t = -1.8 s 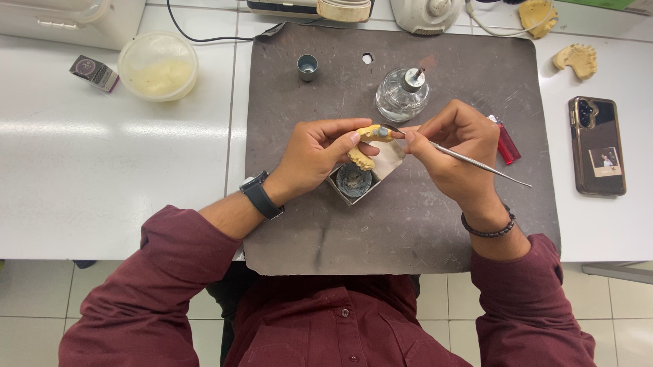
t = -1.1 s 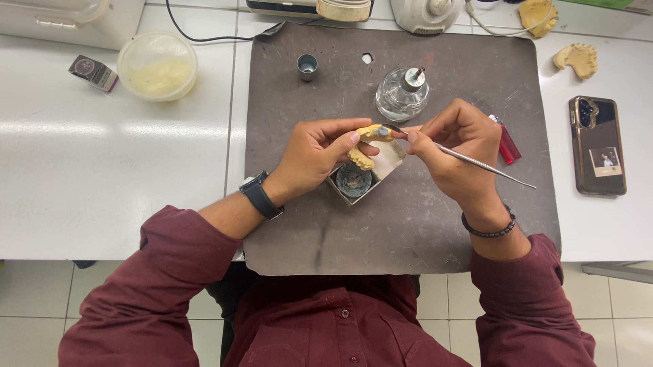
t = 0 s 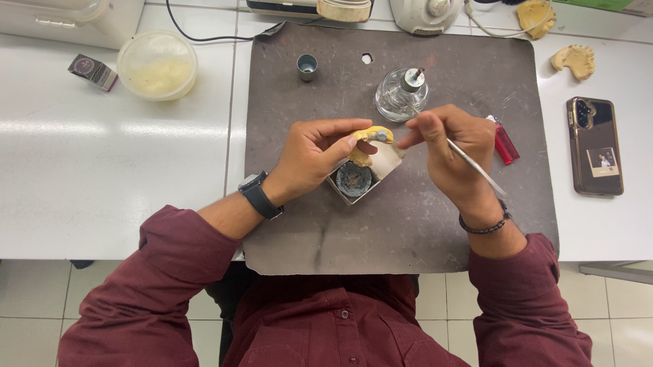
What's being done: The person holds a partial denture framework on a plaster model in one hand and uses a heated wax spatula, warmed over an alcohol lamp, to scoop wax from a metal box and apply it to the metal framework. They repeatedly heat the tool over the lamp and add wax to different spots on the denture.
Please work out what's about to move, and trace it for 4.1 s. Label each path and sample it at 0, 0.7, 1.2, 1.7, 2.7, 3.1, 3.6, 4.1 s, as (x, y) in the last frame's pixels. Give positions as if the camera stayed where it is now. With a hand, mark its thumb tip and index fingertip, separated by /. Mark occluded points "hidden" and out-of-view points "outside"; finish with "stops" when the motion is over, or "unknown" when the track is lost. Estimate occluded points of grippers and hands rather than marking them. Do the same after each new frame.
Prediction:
yellow plaster dental model with blue wax: (367, 141) (365, 141) (363, 138) (365, 137) (380, 180) (380, 164) (345, 125) (321, 114)
metal wax spatula: (457, 150) (427, 150) (425, 150) (426, 149) (444, 161) (442, 151) (473, 121) (472, 120)
left hand: (354, 138)/(370, 123) (351, 133)/(368, 122) (348, 124)/(367, 117) (352, 133)/(368, 119) (366, 199)/(395, 145) (368, 182)/(387, 131) (336, 122)/(355, 98) (312, 106)/(337, 90)
right hand: (420, 119)/(414, 123) (389, 138)/(396, 128) (389, 135)/(396, 128) (392, 131)/(398, 125) (400, 164)/(409, 150) (404, 140)/(411, 129) (451, 90)/(442, 92) (445, 93)/(442, 92)

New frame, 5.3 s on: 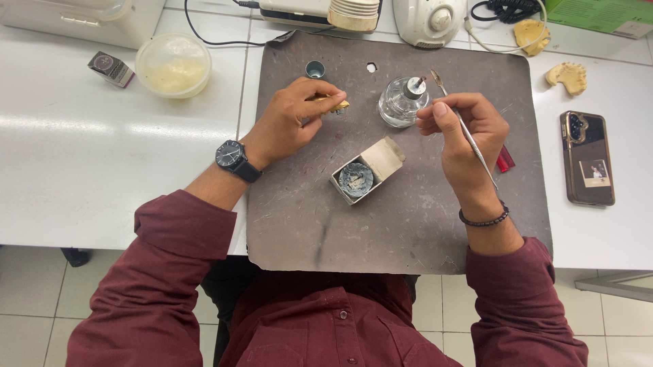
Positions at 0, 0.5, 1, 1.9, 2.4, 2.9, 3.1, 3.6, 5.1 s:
yellow plaster dental model with blue wax: (336, 104) (336, 105) (329, 109) (331, 114) (332, 111) (333, 112) (333, 112) (336, 114) (370, 155)
metal wax spatula: (464, 128) (466, 130) (482, 126) (453, 125) (442, 156) (411, 185) (403, 186) (438, 178) (465, 162)
left hand: (320, 115)/(349, 96) (321, 116)/(347, 95) (325, 109)/(337, 85) (329, 113)/(341, 93) (327, 112)/(340, 92) (329, 112)/(342, 92) (328, 112)/(341, 91) (333, 116)/(346, 92) (367, 162)/(381, 136)
right hand: (440, 103)/(438, 104) (444, 101)/(439, 102) (490, 89)/(442, 100) (433, 102)/(441, 99) (401, 149)/(405, 141) (382, 183)/(393, 182) (380, 182)/(390, 182) (396, 170)/(407, 168) (416, 139)/(430, 146)

